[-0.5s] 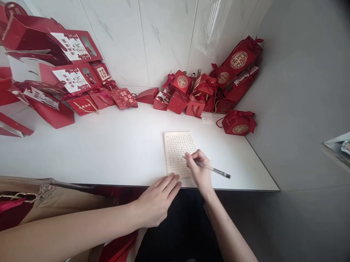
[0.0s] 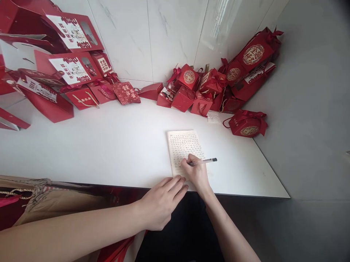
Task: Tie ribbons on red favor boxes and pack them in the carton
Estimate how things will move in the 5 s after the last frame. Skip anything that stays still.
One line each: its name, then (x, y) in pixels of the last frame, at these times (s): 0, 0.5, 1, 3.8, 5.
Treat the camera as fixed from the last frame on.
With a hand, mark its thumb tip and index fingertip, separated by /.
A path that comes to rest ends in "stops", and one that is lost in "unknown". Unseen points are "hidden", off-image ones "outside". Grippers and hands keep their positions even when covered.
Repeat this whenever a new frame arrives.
clear pen with black end: (202, 162) (202, 164) (258, 177) (249, 190) (208, 160)
hexagonal red box with bow and gold emblem: (247, 124) (247, 124) (247, 124) outside hidden
left hand: (174, 212)/(188, 188) (173, 213)/(188, 188) (199, 165)/(203, 156) outside unknown
right hand: (185, 160)/(193, 167) (185, 160)/(193, 167) (235, 159)/(236, 172) (227, 168)/(232, 167) (191, 159)/(198, 166)

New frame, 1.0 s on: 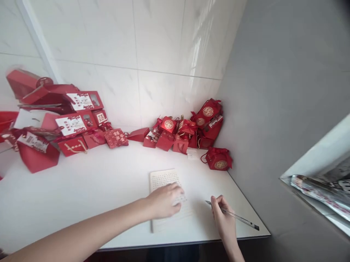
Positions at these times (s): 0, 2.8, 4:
clear pen with black end: (233, 215) (226, 231) (188, 201)
hexagonal red box with bow and gold emblem: (218, 159) outside hidden
left hand: (180, 207)/(184, 197) outside unknown
right hand: (211, 197)/(216, 211) (203, 207)/(210, 206) (173, 201)/(180, 208)

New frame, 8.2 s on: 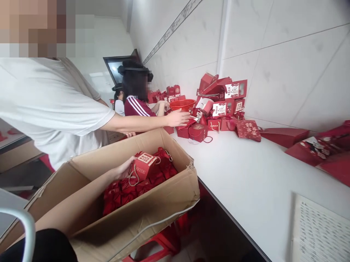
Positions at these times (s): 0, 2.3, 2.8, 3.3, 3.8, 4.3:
red box with printed label and gold rope: (145, 165) (127, 172) hidden hidden hidden hidden
left hand: (181, 110)/(186, 115) (120, 161)/(122, 170) unknown

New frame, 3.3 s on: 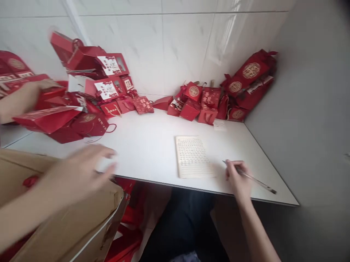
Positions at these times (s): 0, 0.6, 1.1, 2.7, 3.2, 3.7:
clear pen with black end: (250, 177) (214, 161) (215, 161) (185, 114) (175, 120) (186, 120)
small red box with red cord handle: (190, 111) (190, 111) (190, 111) (190, 111) (178, 125) (180, 123)
small red box with ribbon and gold emblem: (193, 92) (193, 92) (193, 92) (193, 92) (184, 102) (188, 106)
right hand: (225, 159)/(229, 166) (197, 157)/(205, 165) (199, 159)/(206, 165) (184, 114)/(186, 106) (174, 114)/(178, 110) (182, 124)/(189, 115)

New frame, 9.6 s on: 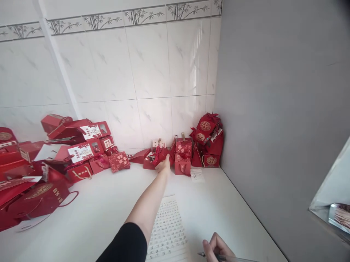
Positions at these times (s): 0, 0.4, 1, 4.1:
clear pen with black end: hidden (232, 258) outside outside
small red box with ribbon and gold emblem: hidden (161, 157) (185, 211) hidden

